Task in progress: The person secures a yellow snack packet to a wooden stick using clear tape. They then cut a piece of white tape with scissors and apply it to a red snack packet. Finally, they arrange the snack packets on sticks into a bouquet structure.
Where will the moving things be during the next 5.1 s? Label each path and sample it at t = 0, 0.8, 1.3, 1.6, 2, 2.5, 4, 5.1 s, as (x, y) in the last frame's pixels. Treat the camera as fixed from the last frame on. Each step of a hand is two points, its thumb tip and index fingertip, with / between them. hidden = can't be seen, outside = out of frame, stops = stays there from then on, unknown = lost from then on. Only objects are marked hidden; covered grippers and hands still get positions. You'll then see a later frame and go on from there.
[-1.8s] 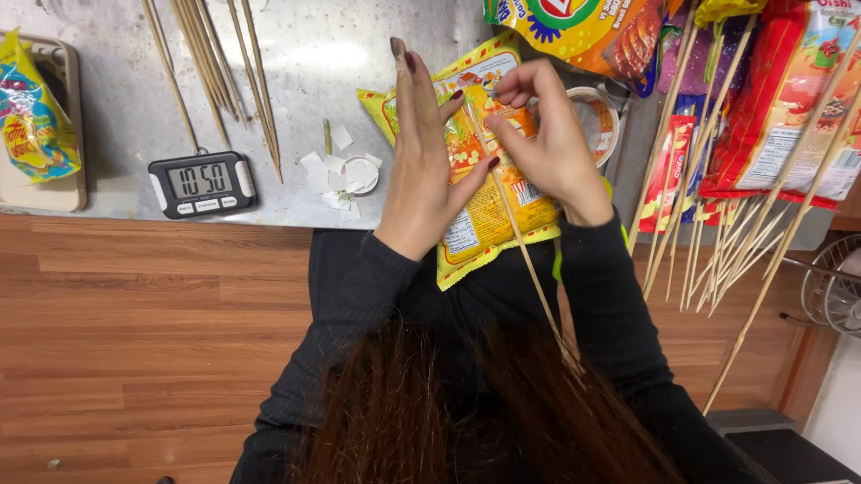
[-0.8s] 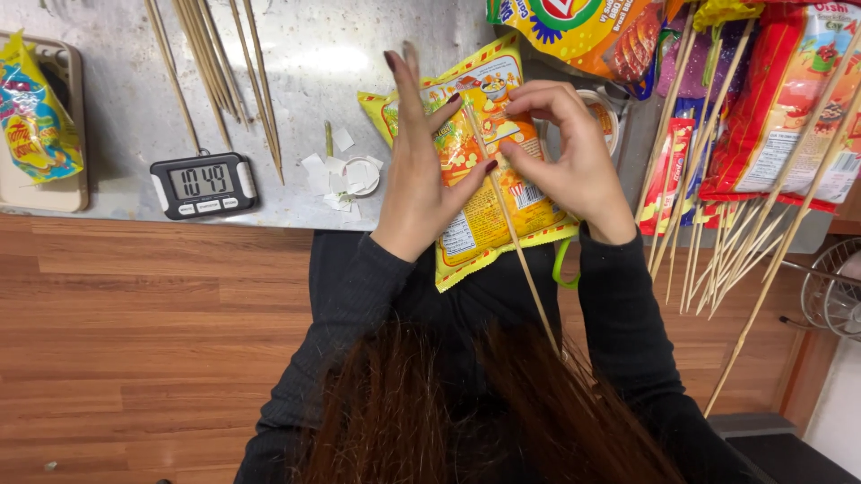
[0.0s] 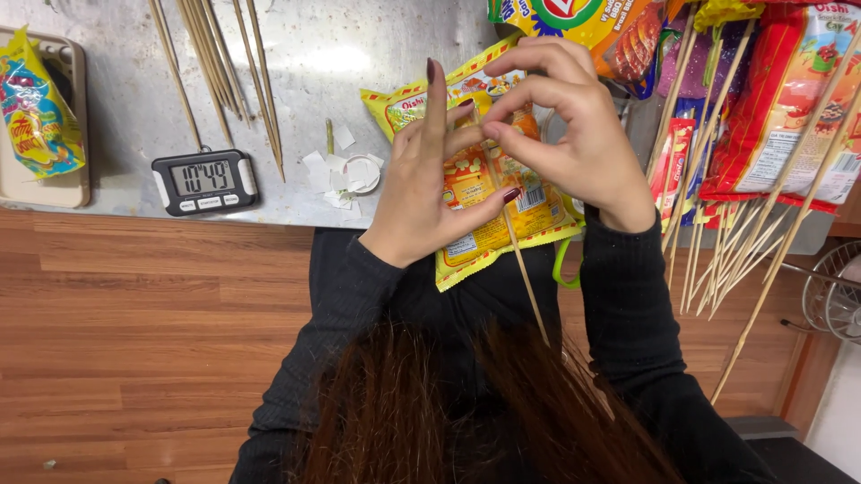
piece of clear tape: (483, 114) (473, 130) (477, 132) (477, 125) (474, 127) (471, 126) hidden (477, 118)
left hand: (516, 190)/(434, 76) (461, 146)/(341, 87) (482, 146)/(435, 113) (478, 145)/(440, 115) (471, 144)/(435, 105) (459, 137)/(446, 89) (459, 145)/(475, 79) (451, 142)/(463, 68)
right hand: (483, 124)/(489, 123) (480, 140)/(483, 121) (485, 141)/(480, 125) (482, 123)/(483, 121) (470, 122)/(477, 119) (468, 116)/(467, 114) (468, 108)/(474, 109) (494, 79)/(497, 72)

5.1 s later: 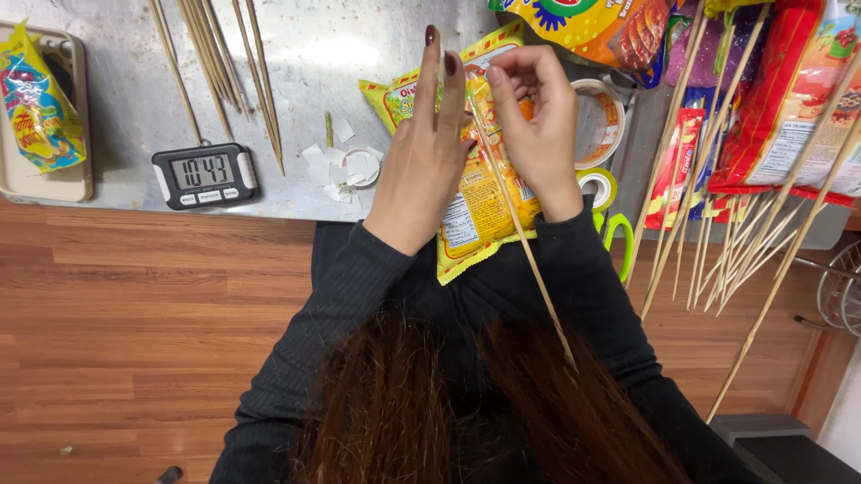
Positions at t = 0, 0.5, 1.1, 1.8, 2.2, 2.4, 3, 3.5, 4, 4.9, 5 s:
yellow snack packet: (472, 152) (473, 152) (472, 155) (472, 155) (475, 159) (480, 161) (486, 171) (488, 175) (482, 164) (475, 156) (473, 156)
wooden stick: (522, 234) (519, 239) (521, 242) (522, 246) (517, 244) (521, 248) (526, 260) (529, 264) (523, 251) (519, 243) (519, 243)
piece of clear tape: hidden hidden hidden hidden hidden hidden (518, 167) (529, 167) (557, 161) (508, 156) (507, 155)
left hand: (450, 136)/(459, 59) (478, 137)/(420, 52) (469, 145)/(420, 66) (497, 161)/(409, 65) (497, 171)/(418, 66) (508, 187)/(435, 77) (521, 190)/(453, 92) (509, 186)/(465, 91) (529, 198)/(492, 106) (519, 201)/(468, 89) (519, 201)/(472, 90)
right hand: (492, 70)/(495, 63) (479, 139)/(475, 127) (451, 158)/(465, 116) (476, 169)/(467, 140) (539, 136)/(536, 106) (536, 131)/(527, 105) (519, 167)/(519, 157) (529, 168)/(533, 159) (556, 169)/(576, 140) (514, 162)/(509, 145) (514, 162)/(509, 146)

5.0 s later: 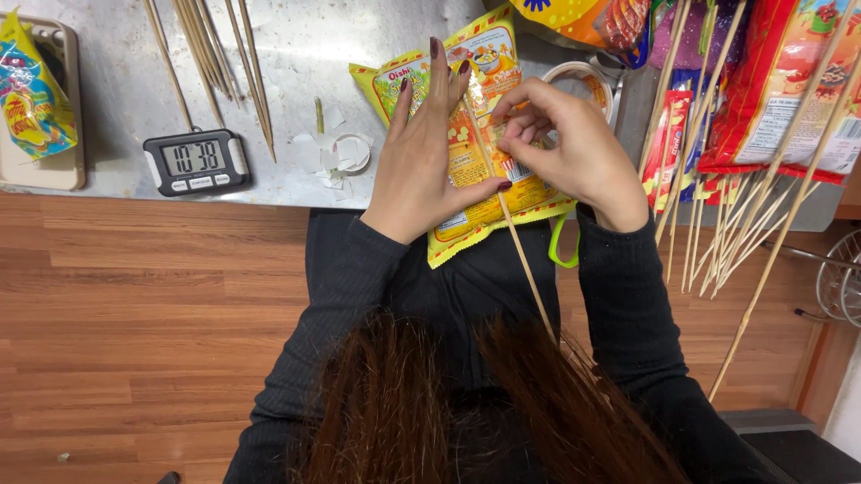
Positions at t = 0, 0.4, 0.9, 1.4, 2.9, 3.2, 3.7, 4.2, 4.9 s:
piece of clear tape: (495, 130) (493, 131) (490, 131) (486, 132) (477, 117) (478, 115) (475, 117) (475, 117) hidden
right hand: (503, 139)/(497, 122) (503, 142)/(495, 123) (503, 140)/(495, 126) (498, 145)/(494, 125) (479, 115)/(500, 97) (484, 102)/(511, 104) (501, 136)/(509, 117) (497, 129)/(511, 115) (487, 136)/(472, 105)

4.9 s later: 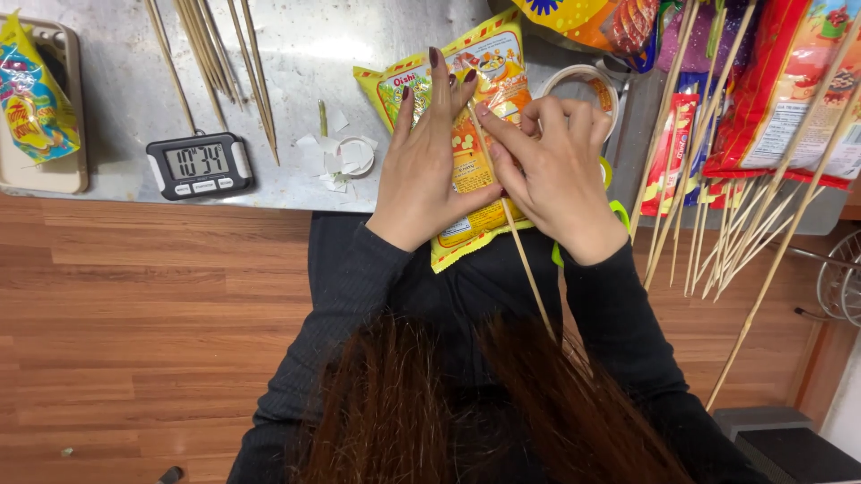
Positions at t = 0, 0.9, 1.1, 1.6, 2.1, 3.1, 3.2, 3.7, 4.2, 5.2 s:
piece of clear tape: hidden hidden hidden hidden hidden hidden (504, 91) (552, 75) (487, 147) (480, 148)
left hand: (515, 182)/(455, 70) (515, 185)/(470, 77) (517, 185)/(460, 70) (520, 188)/(463, 72) (515, 192)/(470, 76) (511, 188)/(504, 105) (512, 189)/(505, 107) (512, 192)/(503, 110) (513, 191)/(442, 68) (516, 189)/(440, 66)
right hand: (494, 142)/(479, 110) (490, 128)/(483, 122) (496, 136)/(488, 124) (505, 186)/(494, 166) (525, 144)/(533, 111) (512, 87)/(504, 56) (510, 91)/(501, 82) (559, 78)/(558, 80) (485, 152)/(488, 145) (482, 147)/(477, 145)

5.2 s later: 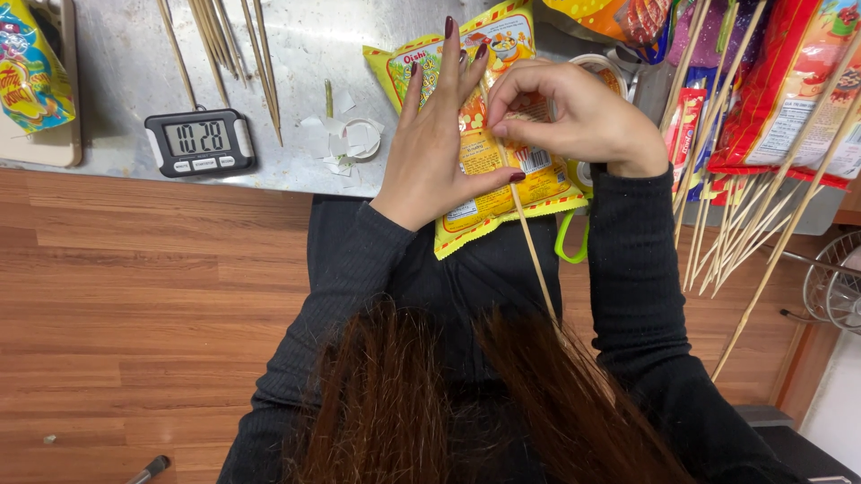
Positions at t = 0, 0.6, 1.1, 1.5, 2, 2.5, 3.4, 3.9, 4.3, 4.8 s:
left hand: (525, 175)/(456, 42) (523, 175)/(460, 45) (526, 175)/(462, 46) (524, 175)/(463, 47) (526, 175)/(459, 46) (513, 170)/(463, 47) (518, 169)/(465, 51) (518, 177)/(471, 56) (517, 171)/(470, 56) (503, 161)/(478, 55)
right hand: (494, 128)/(490, 127) (493, 126)/(490, 125) (490, 128)/(492, 120) (488, 127)/(490, 119) (490, 137)/(489, 125) (496, 142)/(492, 131) (495, 131)/(492, 94) (467, 127)/(493, 91) (478, 123)/(491, 90) (482, 173)/(480, 131)

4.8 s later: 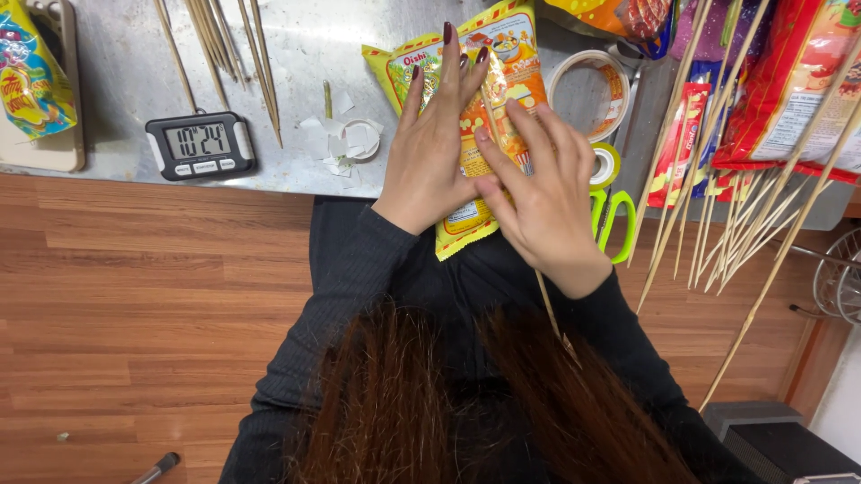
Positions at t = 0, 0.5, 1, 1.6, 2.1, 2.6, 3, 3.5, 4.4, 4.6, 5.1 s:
left hand: (502, 162)/(474, 56) (504, 165)/(474, 55) (507, 164)/(461, 47) (514, 181)/(455, 46) (519, 181)/(458, 48) (520, 171)/(449, 43) (523, 174)/(472, 51) (521, 175)/(507, 74) (532, 194)/(488, 58) (534, 196)/(489, 62) (531, 206)/(486, 62)
right hand: (480, 175)/(478, 132) (481, 172)/(476, 146) (472, 168)/(465, 137) (482, 183)/(467, 145) (467, 186)/(484, 139) (470, 187)/(485, 144) (462, 185)/(454, 138) (485, 104)/(480, 90) (543, 160)/(542, 146) (535, 164)/(530, 154) (530, 164)/(524, 154)

